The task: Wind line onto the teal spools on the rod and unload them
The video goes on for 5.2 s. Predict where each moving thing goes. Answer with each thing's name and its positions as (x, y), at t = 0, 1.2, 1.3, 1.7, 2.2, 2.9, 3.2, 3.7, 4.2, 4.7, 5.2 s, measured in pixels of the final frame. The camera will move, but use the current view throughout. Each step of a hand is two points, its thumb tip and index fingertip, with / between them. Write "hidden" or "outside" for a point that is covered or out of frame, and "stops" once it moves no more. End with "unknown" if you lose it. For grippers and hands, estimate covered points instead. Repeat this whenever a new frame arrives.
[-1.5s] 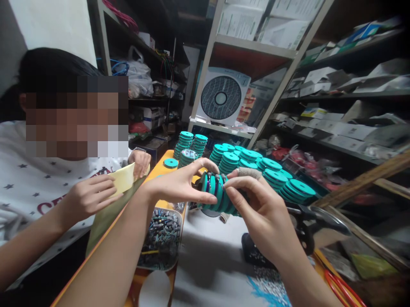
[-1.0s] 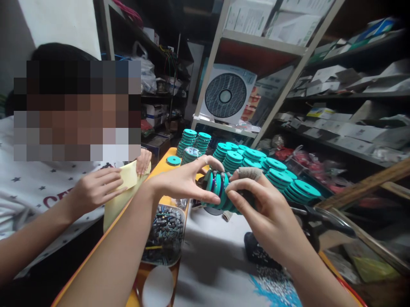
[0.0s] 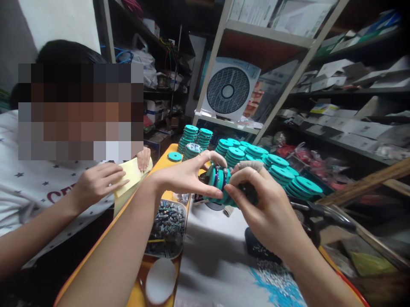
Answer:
stack of teal spools: (225, 186) (246, 190) (245, 191) (246, 191) (248, 192) (229, 187) (228, 187) (228, 188) (231, 190) (227, 190) (230, 187)
left hand: (224, 197)/(227, 170) (218, 188)/(219, 165) (218, 189)/(219, 165) (219, 189)/(220, 166) (220, 187)/(219, 167) (220, 190)/(219, 165) (220, 189)/(219, 166) (220, 190)/(219, 166) (218, 191)/(219, 166) stops
right hand: (230, 186)/(233, 191) (274, 277)/(268, 280) (273, 276)/(266, 280) (269, 272)/(264, 277) unknown

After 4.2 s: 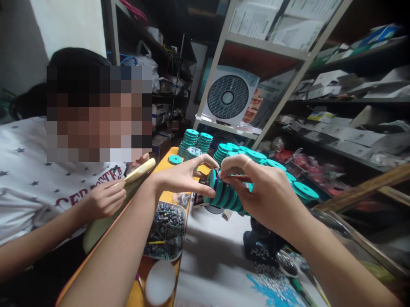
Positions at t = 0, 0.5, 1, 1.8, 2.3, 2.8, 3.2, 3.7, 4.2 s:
stack of teal spools: (231, 194) (226, 193) (230, 190) (244, 195) (259, 203) (252, 199) (246, 195) (239, 194) (238, 194)
black winder crank handle: (330, 223) (330, 223) (330, 223) (330, 223) (330, 223) (331, 221) (326, 221) (306, 258) (322, 218)
left hand: (218, 195)/(219, 171) (217, 196)/(219, 172) (217, 196)/(219, 172) (218, 195)/(222, 167) (211, 188)/(210, 171) (212, 175)/(212, 163) (212, 175)/(207, 159) (211, 170)/(207, 164) (208, 164)/(208, 165)
right hand: (234, 178)/(224, 173) (232, 187)/(214, 179) (235, 192)/(221, 182) (247, 245)/(263, 196) unknown

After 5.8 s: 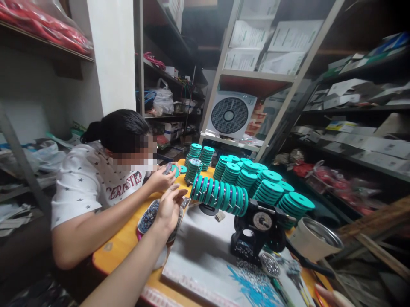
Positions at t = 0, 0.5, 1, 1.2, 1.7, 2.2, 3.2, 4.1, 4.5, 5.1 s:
stack of teal spools: (219, 195) (219, 195) (219, 195) (219, 195) (214, 190) (216, 194) (205, 188) (212, 130) (216, 150) (210, 161)
black round rod nut: (181, 198) (173, 207) (184, 249) (189, 269) (189, 269) (189, 269) (189, 269) hidden hidden hidden
left hand: (181, 187)/(180, 181) (175, 208)/(179, 198) (185, 282)/(208, 254) (183, 235)/(194, 232) (188, 186)/(190, 176) (186, 187)/(188, 179) (178, 187)/(181, 177) (201, 120)/(205, 113) (220, 142)/(220, 138) (215, 153)/(217, 150)

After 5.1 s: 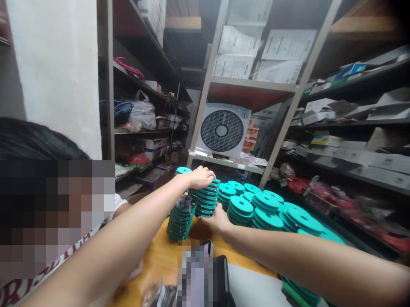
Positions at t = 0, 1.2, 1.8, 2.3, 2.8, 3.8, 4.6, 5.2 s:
stack of teal spools: (206, 199) (203, 205) (204, 211) stops
teal spool with printed label: (184, 204) (184, 204) (187, 203) (204, 183) (221, 239) outside hidden hidden
left hand: (214, 185)/(214, 179) (206, 187)/(206, 185) (192, 201)/(194, 196) (212, 205)/(209, 165) outside/(199, 196) unknown
right hand: (199, 216)/(209, 205) (200, 229)/(204, 214) (229, 235)/(217, 215) (227, 204)/(217, 198) (268, 253)/(238, 245) unknown

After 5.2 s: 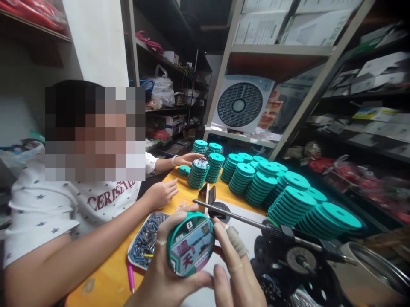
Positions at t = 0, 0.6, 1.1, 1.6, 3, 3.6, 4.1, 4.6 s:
teal spool with printed label: (192, 245) (179, 241) (183, 251) (176, 248) (186, 268) stops
left hand: (211, 275)/(182, 220) (191, 281)/(173, 214) (186, 291)/(180, 221) (182, 285)/(175, 221) (187, 283)/(181, 246) (189, 281)/(184, 247) (189, 280)/(182, 245) (192, 280)/(180, 244)

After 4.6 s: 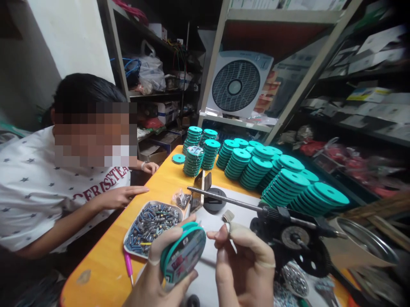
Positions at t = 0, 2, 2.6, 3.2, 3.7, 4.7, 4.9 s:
teal spool with printed label: (184, 254) outside outside outside outside outside outside
left hand: (189, 266)/(175, 233) outside outside outside outside outside outside
right hand: (228, 249)/(235, 238) outside outside outside outside outside outside

